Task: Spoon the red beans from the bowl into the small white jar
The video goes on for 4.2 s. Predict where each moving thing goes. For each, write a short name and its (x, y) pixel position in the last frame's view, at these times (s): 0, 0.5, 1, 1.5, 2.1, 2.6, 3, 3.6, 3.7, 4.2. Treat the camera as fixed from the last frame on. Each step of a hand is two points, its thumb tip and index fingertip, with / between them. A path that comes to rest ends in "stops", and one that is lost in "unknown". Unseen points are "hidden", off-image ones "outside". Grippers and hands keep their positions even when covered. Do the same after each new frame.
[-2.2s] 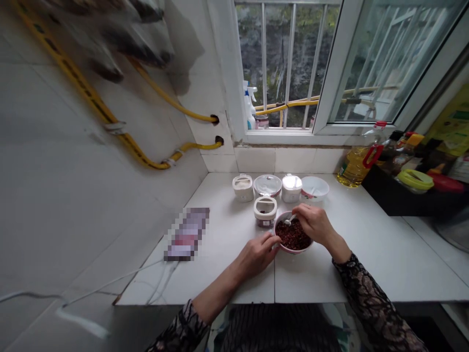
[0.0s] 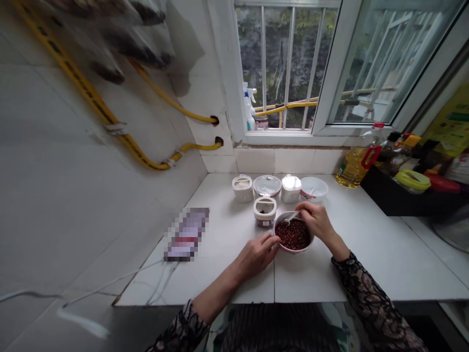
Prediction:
small white plastic spoon: (292, 217) (292, 218) (290, 213) (278, 205) (289, 219) (291, 219) (290, 220) (292, 219) (291, 218) (276, 205)
right hand: (301, 210)/(294, 213) (303, 209)/(296, 212) (302, 206)/(298, 206) (293, 206)/(284, 206) (298, 212)/(291, 215) (302, 210)/(295, 213) (300, 212)/(293, 215) (303, 210)/(298, 212) (302, 209)/(298, 210) (290, 205)/(281, 205)

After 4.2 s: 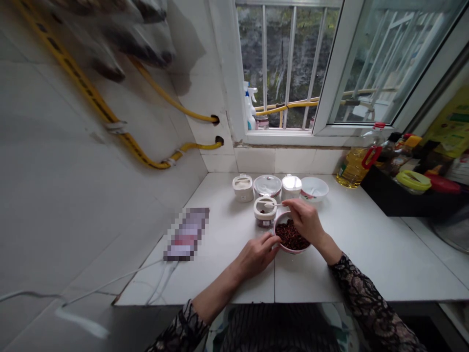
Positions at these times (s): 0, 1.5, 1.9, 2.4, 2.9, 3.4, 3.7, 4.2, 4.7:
small white plastic spoon: (277, 204) (291, 217) (281, 200) (293, 215) (291, 219) (292, 218) (291, 219) (292, 219) (290, 209)
right hand: (291, 205)/(282, 205) (304, 209)/(299, 209) (294, 201)/(287, 199) (305, 207)/(298, 209) (302, 211)/(295, 214) (303, 211)/(296, 212) (303, 212)/(296, 213) (304, 211)/(297, 213) (300, 204)/(296, 204)

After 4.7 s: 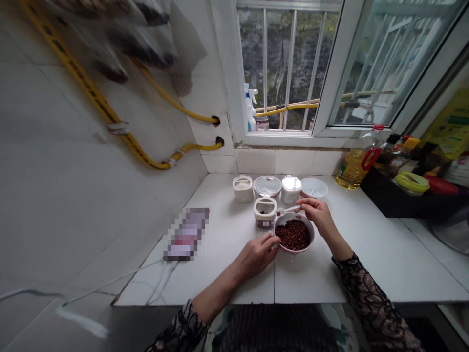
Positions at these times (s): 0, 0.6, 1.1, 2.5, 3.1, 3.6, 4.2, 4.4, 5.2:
small white plastic spoon: (289, 209) (290, 208) (290, 220) (279, 202) (290, 220) (291, 220) (292, 221) (292, 221) (276, 206)
right hand: (300, 204)/(295, 204) (303, 203)/(296, 204) (301, 212)/(293, 214) (293, 203)/(286, 202) (299, 214)/(292, 215) (303, 211)/(297, 213) (303, 212)/(297, 214) (303, 212)/(297, 214) (289, 205)/(281, 204)

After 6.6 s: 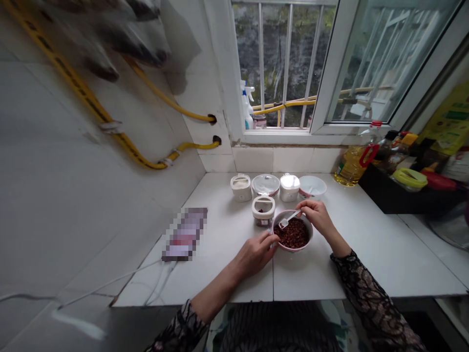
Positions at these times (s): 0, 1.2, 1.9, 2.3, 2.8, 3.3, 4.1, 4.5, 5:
small white plastic spoon: (290, 218) (289, 216) (289, 218) (290, 218) (291, 219) (277, 200) (287, 220) stops
right hand: (302, 209)/(296, 211) (297, 209)/(291, 211) (301, 208)/(294, 209) (301, 209)/(294, 211) (302, 208)/(295, 210) (292, 200)/(286, 199) (297, 212)/(290, 213) (300, 209)/(292, 211) (301, 209)/(294, 211)

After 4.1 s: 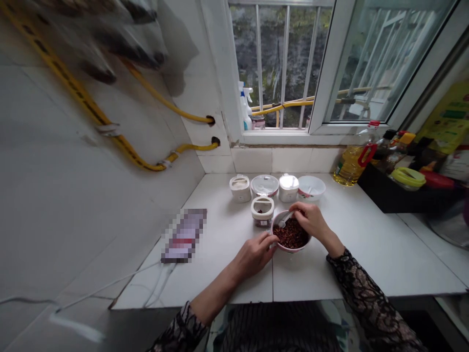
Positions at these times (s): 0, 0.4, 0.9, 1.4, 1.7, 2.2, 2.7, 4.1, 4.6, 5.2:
small white plastic spoon: (287, 220) (287, 218) (289, 218) (287, 210) (275, 201) (289, 214) (289, 218) (273, 204) (288, 221) (290, 223)
right hand: (296, 212)/(289, 214) (299, 210)/(292, 212) (300, 209)/(294, 211) (298, 204)/(293, 204) (290, 202)/(282, 201) (300, 207)/(293, 209) (299, 209)/(293, 210) (287, 205)/(279, 205) (297, 211)/(291, 214) (299, 212)/(293, 215)

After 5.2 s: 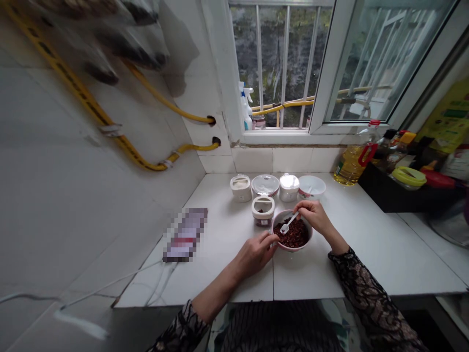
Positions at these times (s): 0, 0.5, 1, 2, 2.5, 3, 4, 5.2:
small white plastic spoon: (290, 222) (290, 221) (283, 203) (287, 221) (289, 219) (289, 219) (278, 200) (290, 218)
right hand: (300, 212)/(293, 215) (300, 210)/(294, 213) (296, 200)/(291, 199) (296, 212)/(289, 215) (299, 210)/(291, 213) (298, 210)/(291, 214) (292, 201)/(285, 200) (301, 208)/(295, 210)

